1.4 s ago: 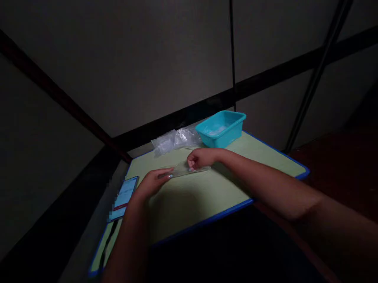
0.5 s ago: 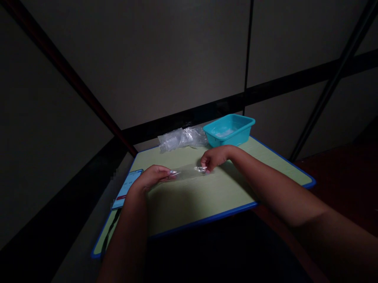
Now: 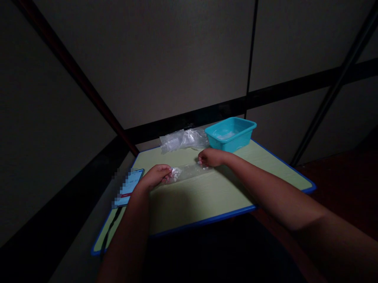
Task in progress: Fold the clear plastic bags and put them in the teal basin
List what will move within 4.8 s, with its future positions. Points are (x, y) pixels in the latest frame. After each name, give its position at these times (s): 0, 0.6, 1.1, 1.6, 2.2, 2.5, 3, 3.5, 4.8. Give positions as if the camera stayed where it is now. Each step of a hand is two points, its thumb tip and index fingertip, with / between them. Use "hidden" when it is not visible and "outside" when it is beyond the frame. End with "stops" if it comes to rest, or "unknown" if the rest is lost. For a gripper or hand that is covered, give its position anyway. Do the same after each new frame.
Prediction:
clear plastic bag: (187, 171) (186, 173) (189, 172) (189, 173) (189, 172) (186, 173) (183, 174) (180, 174) (179, 174)
left hand: (174, 171)/(171, 175) (173, 171)/(170, 173) (173, 173)/(170, 175) (171, 174)/(168, 175) (170, 171)/(168, 173) (169, 170)/(168, 172) (168, 170)/(168, 172) (202, 176)/(197, 160) (201, 176)/(194, 170)
right hand: (203, 163)/(201, 166) (200, 161)/(202, 162) (207, 163)/(207, 163) (208, 163)/(209, 162) (207, 163)/(209, 161) (193, 162)/(193, 154) (187, 177)/(184, 163) (193, 181)/(183, 168) (192, 172)/(188, 160)

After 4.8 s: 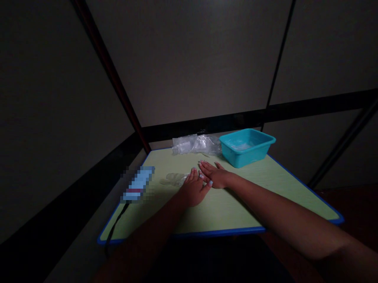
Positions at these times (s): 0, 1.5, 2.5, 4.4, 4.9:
left hand: (211, 184)/(203, 177) (163, 186)/(168, 176) (212, 193)/(206, 176) unknown

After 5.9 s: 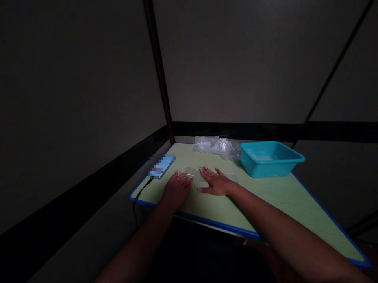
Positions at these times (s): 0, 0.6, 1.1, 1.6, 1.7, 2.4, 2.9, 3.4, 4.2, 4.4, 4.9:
clear plastic bag: (200, 175) (202, 175) (202, 175) (202, 174) (201, 174) (201, 177) (201, 176) (203, 176) (202, 175) (208, 176) (208, 176)
left hand: (178, 172)/(187, 171) (180, 169)/(187, 168) (168, 166)/(175, 165) (229, 181)/(225, 169) (227, 181)/(222, 169) (201, 187)/(198, 178) (188, 185)/(184, 175) (187, 185)/(184, 178) (219, 182)/(217, 169) (213, 177)/(210, 165) (204, 168)/(199, 159)

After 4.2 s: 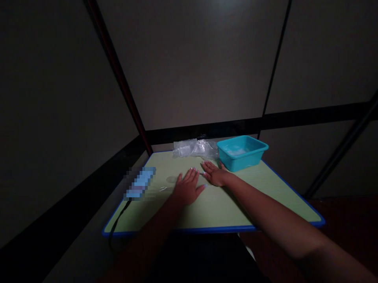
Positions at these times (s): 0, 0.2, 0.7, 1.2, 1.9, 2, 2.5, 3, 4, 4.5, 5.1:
left hand: (204, 185)/(200, 172) (198, 182)/(193, 169) (187, 174)/(181, 166) (191, 180)/(191, 170) (188, 178)/(185, 170) (186, 178)/(183, 169) (184, 177)/(181, 169) (182, 172)/(182, 163) (183, 177)/(178, 169) (171, 174)/(169, 170) (167, 176)/(167, 175)
right hand: (202, 173)/(201, 164) (202, 174)/(201, 164) (201, 173)/(201, 162) (202, 170)/(199, 159) (198, 178)/(197, 167) (200, 177)/(197, 166) (203, 172)/(202, 163) (195, 181)/(191, 167) (199, 184)/(196, 169) stops

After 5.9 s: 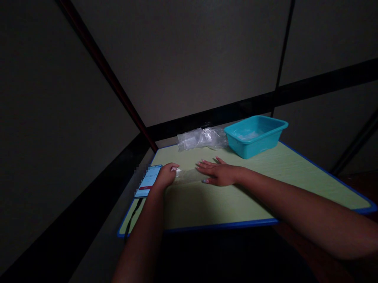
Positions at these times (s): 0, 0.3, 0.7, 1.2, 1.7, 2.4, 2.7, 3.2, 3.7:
left hand: (174, 170)/(179, 167) (177, 171)/(180, 169) (182, 172)/(181, 168) (181, 174)/(182, 172) (180, 175)/(181, 172) (179, 176)/(180, 175) stops
right hand: (205, 183)/(195, 169) (207, 183)/(198, 173) (208, 176)/(206, 182) (204, 178)/(198, 169) (204, 178)/(198, 170) (198, 185)/(189, 178) (197, 184)/(189, 178) (197, 185)/(189, 178) (196, 180)/(189, 170)

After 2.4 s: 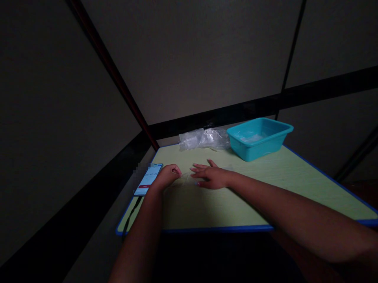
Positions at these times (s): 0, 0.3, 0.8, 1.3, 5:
left hand: (180, 175)/(181, 175) (179, 176)/(181, 176) (178, 177)/(181, 178) (178, 177)/(181, 178) (209, 155)/(205, 150)
right hand: (198, 186)/(189, 178) (197, 184)/(189, 178) (197, 186)/(189, 178) (196, 180)/(189, 171) (197, 183)/(188, 168)

